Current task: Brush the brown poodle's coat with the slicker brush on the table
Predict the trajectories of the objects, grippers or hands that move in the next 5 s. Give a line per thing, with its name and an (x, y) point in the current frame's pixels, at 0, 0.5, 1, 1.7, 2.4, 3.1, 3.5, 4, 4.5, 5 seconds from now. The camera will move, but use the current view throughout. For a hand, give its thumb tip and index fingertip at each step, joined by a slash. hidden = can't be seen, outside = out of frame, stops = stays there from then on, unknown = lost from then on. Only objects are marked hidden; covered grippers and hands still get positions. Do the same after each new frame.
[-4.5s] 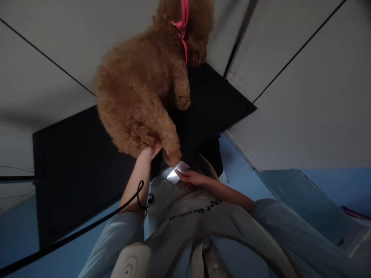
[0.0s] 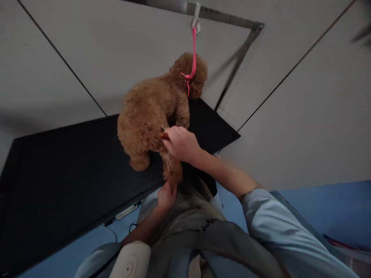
slicker brush with orange handle: (165, 134) (170, 158) (170, 174) (178, 144) (170, 173) (179, 158) (178, 176) (163, 169) (145, 190) (142, 168)
brown poodle: (158, 110) (155, 108) (156, 107) (158, 108) (161, 105) (173, 109) (185, 113) (195, 114) (201, 116) (202, 112)
left hand: (174, 186)/(173, 183) (173, 180)/(172, 179) (174, 181)/(172, 180) (166, 186)/(164, 196) (169, 188)/(168, 193) (141, 206)/(134, 224) (124, 207)/(112, 226) (106, 210)/(83, 242) (126, 206)/(109, 237) (113, 214)/(82, 259)
right hand: (161, 147)/(163, 143) (170, 159)/(172, 157) (173, 167)/(174, 164) (176, 154)/(175, 151) (176, 164)/(177, 162) (183, 160)/(182, 157) (189, 185)/(179, 182) (168, 181)/(160, 172) (164, 186)/(158, 179) (168, 172)/(163, 169)

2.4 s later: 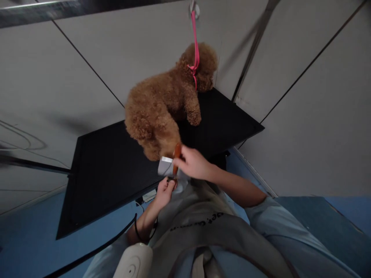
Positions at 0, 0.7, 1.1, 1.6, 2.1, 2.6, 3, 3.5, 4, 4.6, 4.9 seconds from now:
slicker brush with orange handle: (171, 164) (179, 150) (178, 167) (167, 160) (146, 176) (140, 157) (134, 162) (163, 144) (178, 144) (137, 162) (151, 154)
brown poodle: (166, 100) (172, 102) (179, 105) (187, 104) (192, 106) (193, 101) (191, 100) (191, 99) (190, 100) (188, 96) (185, 101)
left hand: (174, 178)/(175, 183) (143, 190)/(138, 203) (123, 187)/(112, 200) (102, 186)/(81, 205) (113, 185)/(95, 204) (97, 188)/(72, 214) (92, 190)/(66, 217) (90, 192)/(66, 217) (92, 190)/(71, 214) (105, 187)/(84, 210) (106, 193)/(86, 216)
right hand: (177, 156)/(178, 154) (182, 152)/(183, 149) (187, 177)/(181, 173) (172, 171)/(166, 163) (164, 175)/(160, 168) (165, 162)/(162, 160) (164, 161)/(162, 160) (175, 148)/(174, 150) (184, 146)/(183, 148) (167, 160)/(167, 158) (174, 155)/(173, 152)

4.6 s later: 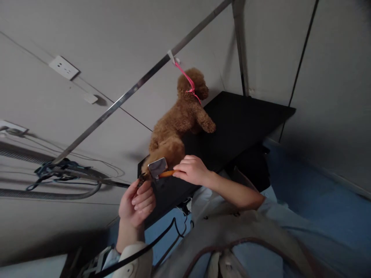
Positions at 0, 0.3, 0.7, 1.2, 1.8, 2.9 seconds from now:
slicker brush with orange handle: (161, 171) (169, 164) (163, 165) (185, 166) (172, 141) (178, 151)
brown poodle: (178, 120) (177, 124) (179, 123) (191, 127) (186, 130) (187, 126)
left hand: (141, 183)/(135, 195) (143, 187)/(137, 199) (142, 182)/(135, 192) (151, 155)/(143, 156) (140, 143)/(128, 145) (113, 166)/(100, 171)
right hand: (181, 167)/(182, 165) (184, 162)/(185, 160) (179, 167)/(179, 165) (182, 172)/(184, 175) (178, 157)/(179, 156) (180, 160)/(180, 161)

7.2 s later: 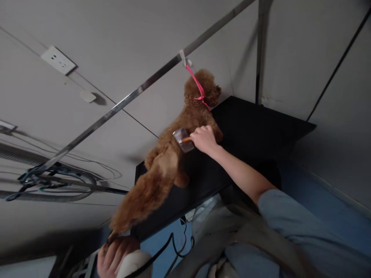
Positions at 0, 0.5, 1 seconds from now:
slicker brush with orange handle: (184, 141) (163, 175) (183, 160)
right hand: (187, 144)/(190, 146) (181, 157)/(182, 158) (187, 162)/(187, 162)

